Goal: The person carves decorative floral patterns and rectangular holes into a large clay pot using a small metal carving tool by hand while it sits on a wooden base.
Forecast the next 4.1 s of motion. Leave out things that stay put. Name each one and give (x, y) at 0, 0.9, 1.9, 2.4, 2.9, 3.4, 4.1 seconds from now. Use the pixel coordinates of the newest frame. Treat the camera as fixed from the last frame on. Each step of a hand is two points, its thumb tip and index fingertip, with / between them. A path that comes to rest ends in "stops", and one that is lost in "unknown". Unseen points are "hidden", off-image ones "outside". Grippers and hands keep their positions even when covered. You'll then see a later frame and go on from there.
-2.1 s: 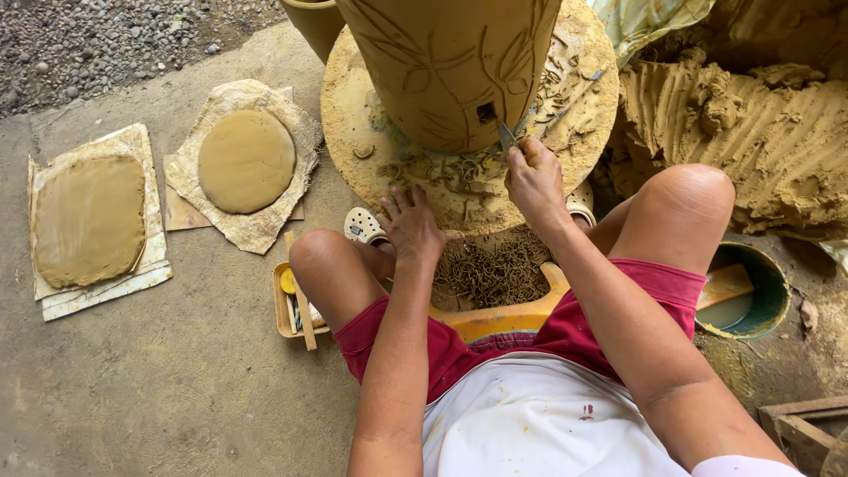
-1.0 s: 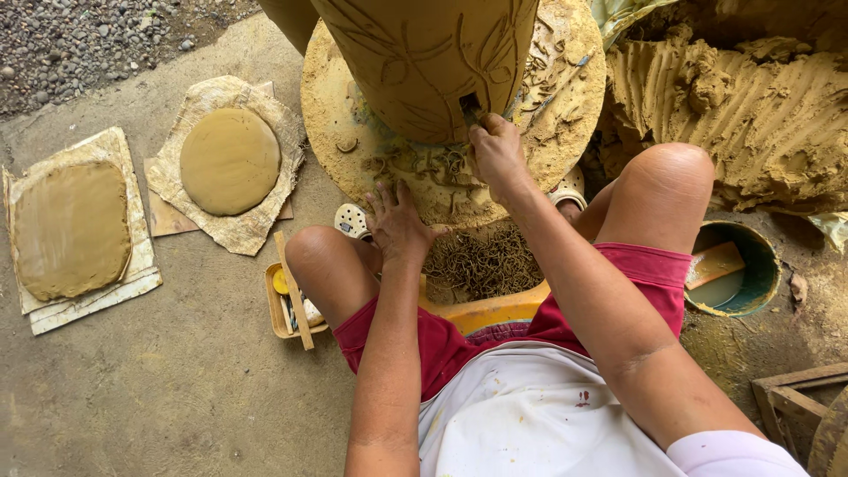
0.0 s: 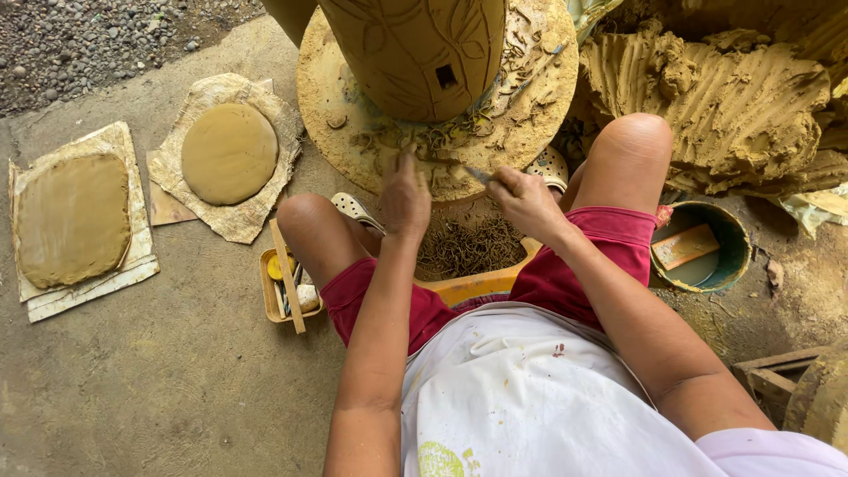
small metal carving knife: (481, 176) (510, 171) (472, 63) (468, 58) (470, 58) stops
left hand: (421, 163)/(417, 143) (446, 153)/(433, 146) (446, 203)/(405, 162) (461, 200)/(413, 166) stops
right hand: (494, 186)/(495, 197) (515, 183)/(521, 183) (482, 85)/(478, 56) (476, 78)/(474, 79) (475, 75)/(476, 82) (473, 77)/(474, 70) (475, 75)/(477, 81)

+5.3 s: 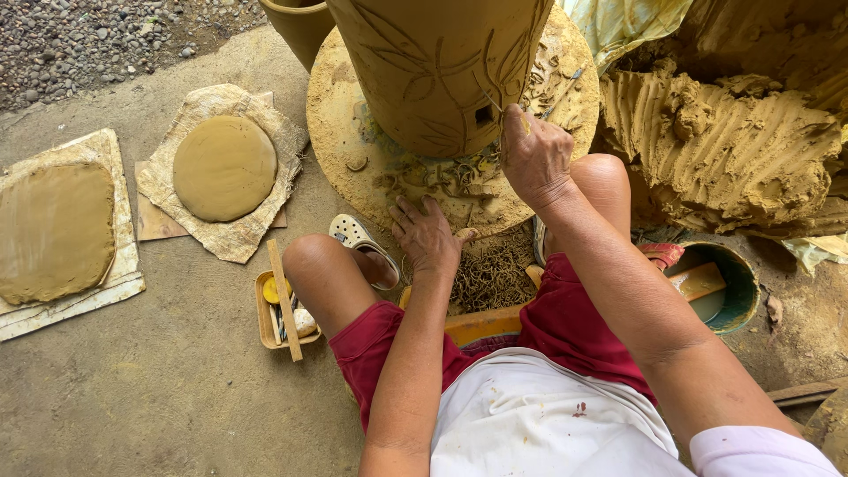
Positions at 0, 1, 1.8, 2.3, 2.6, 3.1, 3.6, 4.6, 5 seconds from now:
small metal carving knife: (500, 109) (481, 114) (484, 114) (493, 117) (495, 116) (506, 114) (507, 112) (500, 107) (493, 104)
left hand: (474, 235)/(423, 196) (484, 234)/(430, 198) (481, 237)/(434, 199) (482, 239)/(435, 199) (483, 240)/(436, 200) (479, 241)/(436, 203) (482, 237)/(437, 201) (446, 127)/(352, 74) (445, 125)/(353, 79)
right hand: (514, 117)/(514, 112) (491, 124)/(491, 130) (493, 123)/(493, 130) (512, 127)/(511, 114) (512, 128)/(511, 118) (512, 126)/(508, 144) (512, 124)/(507, 143) (511, 110)/(508, 132) (500, 105)/(496, 127)

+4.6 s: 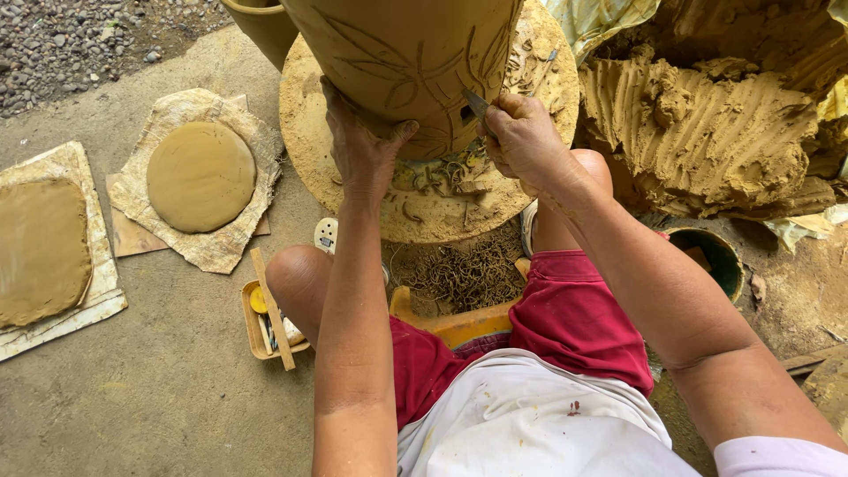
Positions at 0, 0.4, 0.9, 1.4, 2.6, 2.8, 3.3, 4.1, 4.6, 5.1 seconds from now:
small metal carving knife: (477, 105) (469, 101) (471, 93) (487, 108) (487, 121) (493, 106) (483, 103) (478, 98) (472, 93) (463, 91)
left hand: (425, 127)/(324, 76) (423, 124)/(325, 81) (432, 122)/(330, 88) (431, 108)/(308, 61) (395, 104)/(305, 84) (428, 111)/(312, 63) (428, 112)/(316, 65) (432, 114)/(315, 65) (431, 109)/(323, 66) (430, 105)/(330, 68)
right hand: (488, 107)/(486, 130) (477, 102)/(474, 125) (471, 102)/(460, 116) (501, 112)/(495, 133) (499, 133)/(498, 155) (505, 116)/(500, 137) (494, 111)/(489, 132) (490, 103)/(485, 129) (482, 95)/(479, 125) (466, 88)/(463, 111)

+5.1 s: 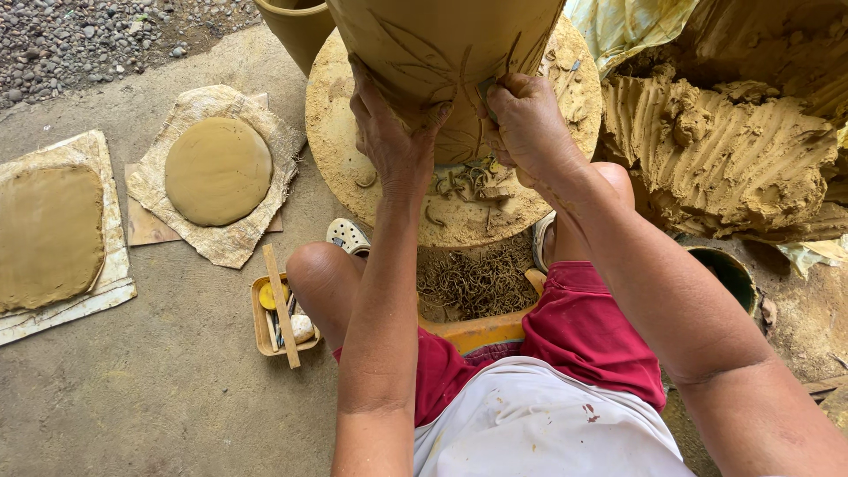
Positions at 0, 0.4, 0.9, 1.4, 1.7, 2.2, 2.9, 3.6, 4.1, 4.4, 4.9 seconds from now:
small metal carving knife: (488, 93) (483, 97) (506, 102) (505, 98) (502, 97) (499, 88) (511, 82) (509, 78) (509, 76) (513, 74) (516, 92)
left hand: (452, 106)/(360, 64) (453, 105)/(356, 63) (461, 105)/(353, 60) (460, 104)/(356, 61) (460, 102)/(356, 60) (461, 101)/(352, 65) (463, 100)/(347, 56) (470, 96)/(355, 54) (468, 96)/(355, 57) (467, 92)/(354, 59) (473, 102)/(354, 56)
right hand: (491, 89)/(487, 112) (490, 104)/(483, 121) (519, 125)/(526, 133) (514, 123)/(523, 131) (515, 123)/(523, 129) (516, 119)/(524, 90) (531, 107)/(531, 105) (534, 108)/(538, 100) (530, 99)/(537, 89) (527, 91)/(532, 83) (539, 113)/(543, 116)

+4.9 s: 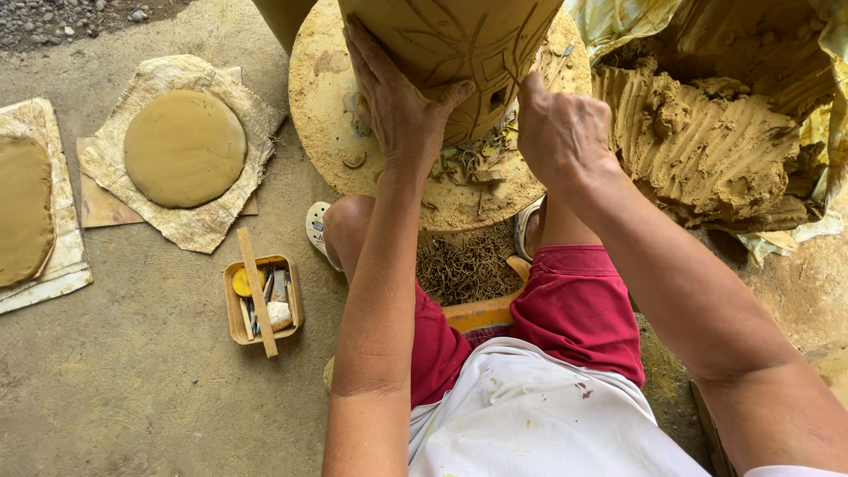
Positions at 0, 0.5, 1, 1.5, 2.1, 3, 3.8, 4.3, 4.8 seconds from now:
small metal carving knife: (515, 77) (503, 91) (499, 85) (498, 80) (495, 70) (499, 83) (506, 85) (500, 80) (495, 89)
right hand: (538, 100)/(541, 104) (519, 116)/(524, 126) (516, 112)/(523, 120) (512, 108)/(520, 115) (510, 101)/(519, 96) (514, 116)/(523, 104) (526, 111)/(531, 124) (515, 96)/(519, 101) (517, 113)/(521, 128)

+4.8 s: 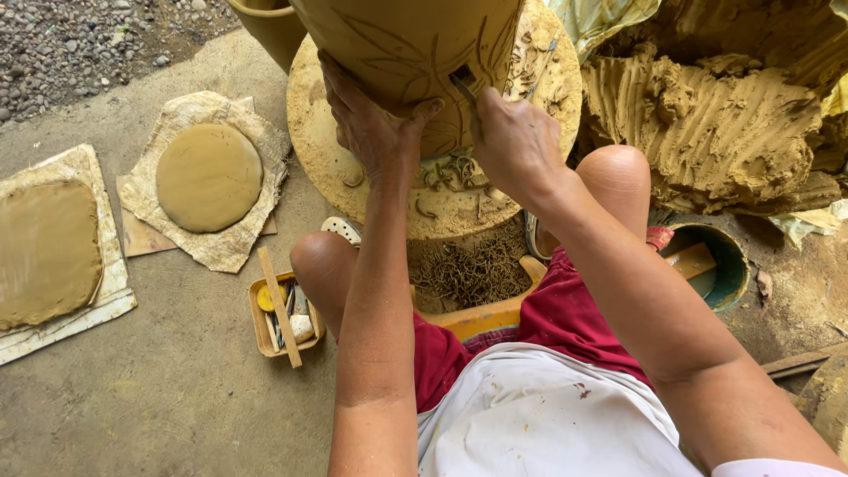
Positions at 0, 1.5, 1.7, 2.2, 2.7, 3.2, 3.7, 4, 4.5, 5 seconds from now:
small metal carving knife: (465, 90) (544, 176) (544, 175) (530, 173) (526, 177) (514, 179) (504, 160) (486, 142) (470, 141) (471, 138)
large carved clay pot: (413, 66) (413, 66) (413, 66) (413, 66) (425, 85) (422, 80) (422, 88) (419, 87) (421, 94) (421, 94)
left hand: (446, 100)/(325, 62) (425, 134)/(412, 85) (429, 128)/(417, 126) (416, 230)/(380, 202) (434, 233)/(382, 198) (401, 229)/(365, 199) (411, 230)/(358, 177) (403, 233)/(359, 180) stops
right hand: (489, 111)/(496, 125) (544, 188)/(551, 194) (544, 185)/(549, 195) (533, 183)/(541, 183) (526, 188)/(534, 186) (514, 190)/(524, 189) (497, 159)/(501, 157) (490, 152)/(498, 161) (475, 155)/(481, 161) (475, 154)/(480, 159)

